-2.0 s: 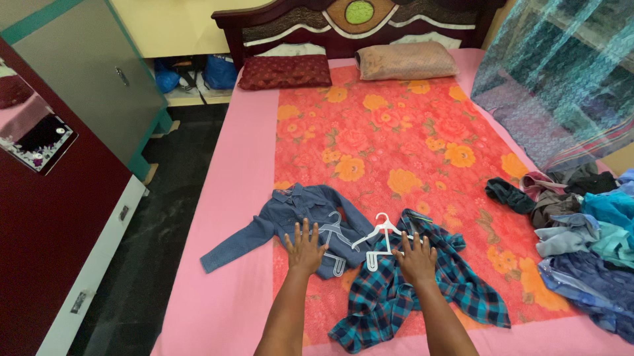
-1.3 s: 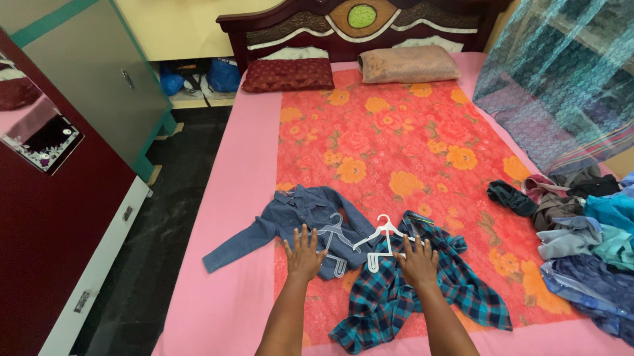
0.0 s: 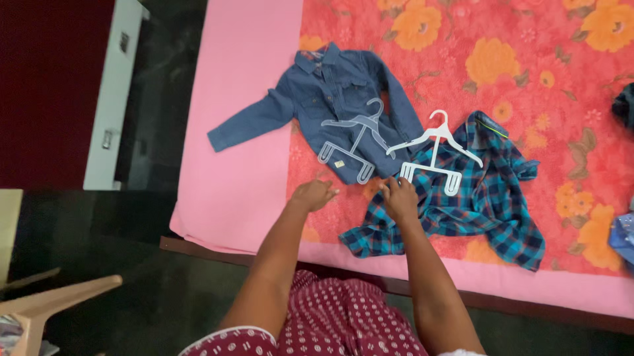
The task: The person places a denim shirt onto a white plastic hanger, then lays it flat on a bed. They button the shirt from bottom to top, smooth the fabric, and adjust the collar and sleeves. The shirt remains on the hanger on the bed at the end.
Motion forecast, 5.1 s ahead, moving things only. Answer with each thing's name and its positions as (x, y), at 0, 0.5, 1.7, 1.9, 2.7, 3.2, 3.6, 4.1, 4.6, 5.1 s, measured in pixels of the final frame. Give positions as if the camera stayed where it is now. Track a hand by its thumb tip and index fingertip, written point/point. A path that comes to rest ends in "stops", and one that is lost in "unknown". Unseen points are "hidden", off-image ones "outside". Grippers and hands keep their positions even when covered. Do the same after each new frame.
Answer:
blue denim shirt: (342, 111) (330, 89) (310, 156) (314, 162) (321, 167) (325, 161) (332, 173) (331, 171) (338, 181) (344, 136)
translucent plastic hanger: (360, 135) (360, 135) (288, 66) (274, 57) (255, 45) (219, 45) hidden hidden hidden (147, 68)
left hand: (337, 190)/(330, 185) (327, 169)/(318, 163) (275, 198)/(275, 197) (275, 172)/(272, 176) (287, 131)/(285, 130) (309, 129)/(306, 125) (316, 142)/(315, 135) (316, 154)/(312, 147) (328, 149)/(328, 129) (328, 108)/(325, 101)
right hand: (382, 187)/(390, 179) (374, 160)/(382, 150) (373, 153)/(376, 149) (363, 150)/(366, 145) (356, 136)/(362, 136) (372, 147)/(382, 149) (391, 169)/(399, 171) (366, 167)/(377, 169) (396, 137)/(409, 130) (405, 106)/(422, 96)

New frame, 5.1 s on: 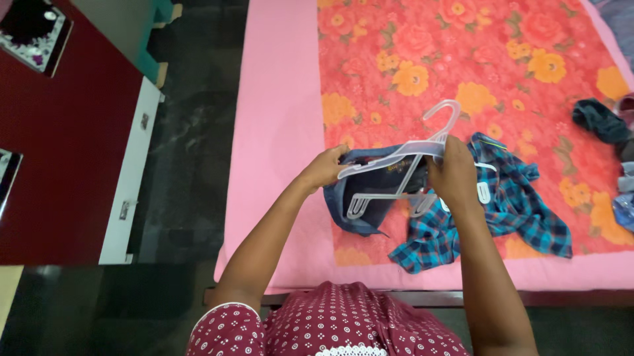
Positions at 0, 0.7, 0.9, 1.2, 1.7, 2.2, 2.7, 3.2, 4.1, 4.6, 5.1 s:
blue denim shirt: (371, 188) (372, 185) (373, 197) (370, 187) (369, 173) (365, 196) (338, 191) (341, 182) (389, 176) (375, 176) (383, 167)
translucent plastic hanger: (409, 170) (416, 166) (419, 161) (406, 155) (405, 154) (388, 147) (367, 140) (378, 129) (360, 131) stops
left hand: (361, 167)/(355, 162) (354, 158)/(354, 154) (355, 165)/(360, 163) (384, 194)/(383, 187) (378, 198)/(367, 193) (383, 167)/(372, 159) (360, 165)/(351, 158) (364, 162)/(353, 155) (362, 159)/(347, 162) (357, 157)/(347, 156) (339, 156)/(338, 145)
right hand: (427, 155)/(440, 146) (452, 155)/(458, 135) (455, 152)/(461, 135) (441, 141)/(445, 124) (435, 148)/(440, 130) (413, 145)/(421, 131) (398, 171)/(396, 159) (363, 177)/(385, 152) (438, 124)/(445, 123) (406, 145)/(414, 138) (436, 121)/(433, 114)

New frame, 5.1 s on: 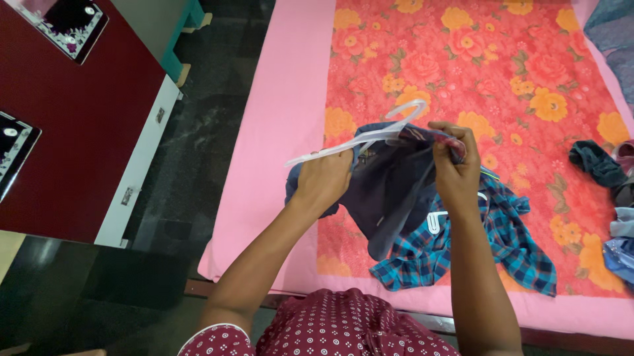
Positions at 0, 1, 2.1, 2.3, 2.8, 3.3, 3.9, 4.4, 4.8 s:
blue denim shirt: (386, 183) (370, 189) (368, 177) (379, 181) (379, 178) (374, 168) (366, 171) (384, 179) (390, 170)
translucent plastic hanger: (369, 141) (382, 151) (378, 135) (394, 141) (383, 143) (378, 134) (378, 145) (386, 140) (395, 129)
left hand: (346, 166)/(346, 155) (322, 157)/(326, 145) (352, 155)/(349, 128) (372, 183)/(374, 158) (360, 160)/(360, 150) (354, 155)/(357, 143) (340, 157)/(348, 148) (349, 161)/(354, 151) (346, 151)/(350, 140)
right hand: (440, 141)/(438, 135) (425, 150)/(435, 154) (413, 164)/(412, 154) (428, 159)/(431, 155) (418, 161)/(429, 153) (391, 177)/(402, 167) (402, 161)/(415, 136) (460, 137)/(451, 122) (479, 128)/(468, 109)

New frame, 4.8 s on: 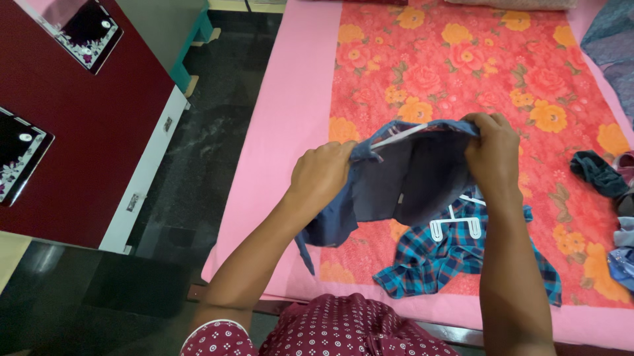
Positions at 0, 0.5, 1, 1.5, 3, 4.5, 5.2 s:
blue denim shirt: (391, 178) (392, 182) (361, 177) (360, 186) (370, 205) (352, 229) (340, 225)
translucent plastic hanger: (396, 137) (391, 139) (372, 137) (367, 154) (395, 164) (341, 171) (341, 171)
left hand: (347, 159)/(351, 148) (356, 163)/(351, 158) (345, 159)/(345, 147) (340, 169)/(343, 155) (318, 208)/(313, 177) (321, 301)/(319, 288) (365, 254)/(357, 255)
right hand: (479, 137)/(468, 118) (463, 137)/(460, 118) (388, 198)/(401, 186) (396, 176)/(398, 157) (415, 172)/(423, 168) (397, 277)/(391, 262) (379, 277)/(377, 256)

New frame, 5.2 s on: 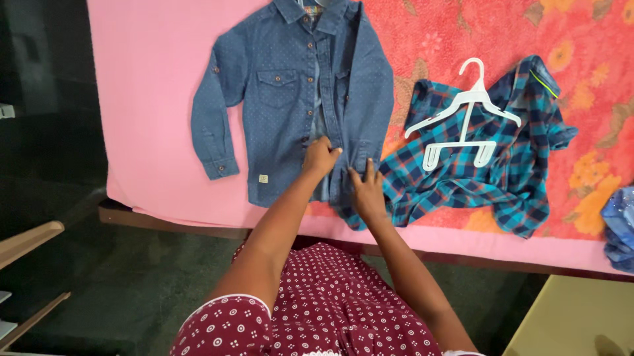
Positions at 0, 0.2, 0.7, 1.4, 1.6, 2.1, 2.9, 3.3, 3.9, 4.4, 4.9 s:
blue denim shirt: (309, 104) (313, 105) (320, 108) (326, 114) (328, 117) (328, 118) (331, 121) stops
left hand: (340, 150)/(328, 147) (336, 150)/(327, 153) (311, 178)/(310, 169) (321, 197)/(323, 193) (318, 203)/(326, 195) (321, 203)/(328, 199) (321, 173)/(321, 168) (323, 177)/(321, 176) (321, 179)/(321, 176) (321, 177)/(322, 172) (325, 170)/(316, 158)
right hand: (349, 195)/(352, 169) (381, 183)/(385, 171) (385, 177)/(389, 165) (368, 185)/(371, 180) (383, 184)/(377, 173) (405, 187)/(405, 183) (360, 177)/(362, 176) (332, 183)/(335, 178) (327, 182)/(330, 177) (327, 181)/(327, 181) (323, 180)/(328, 181)

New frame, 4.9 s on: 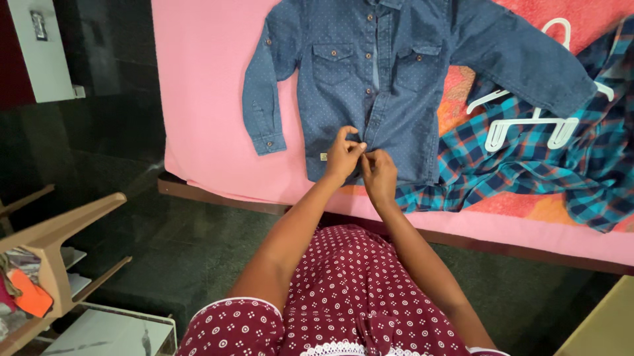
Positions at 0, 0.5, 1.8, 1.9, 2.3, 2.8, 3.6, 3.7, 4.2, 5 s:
left hand: (364, 145)/(355, 132) (362, 141)/(355, 131) (307, 165)/(296, 161) (306, 165)/(297, 159) (305, 166)/(296, 160) (363, 190)/(370, 186) (365, 188)/(368, 186) (363, 147)/(365, 143) (364, 132)/(370, 127) (367, 133)/(370, 125)
right hand: (363, 155)/(368, 157) (371, 148)/(368, 151) (411, 187)/(415, 173) (421, 179)/(422, 173) (440, 197)/(439, 194) (393, 184)/(386, 166) (412, 174)/(404, 165) (382, 150)/(381, 141) (378, 130)/(381, 122) (381, 138)/(381, 138)

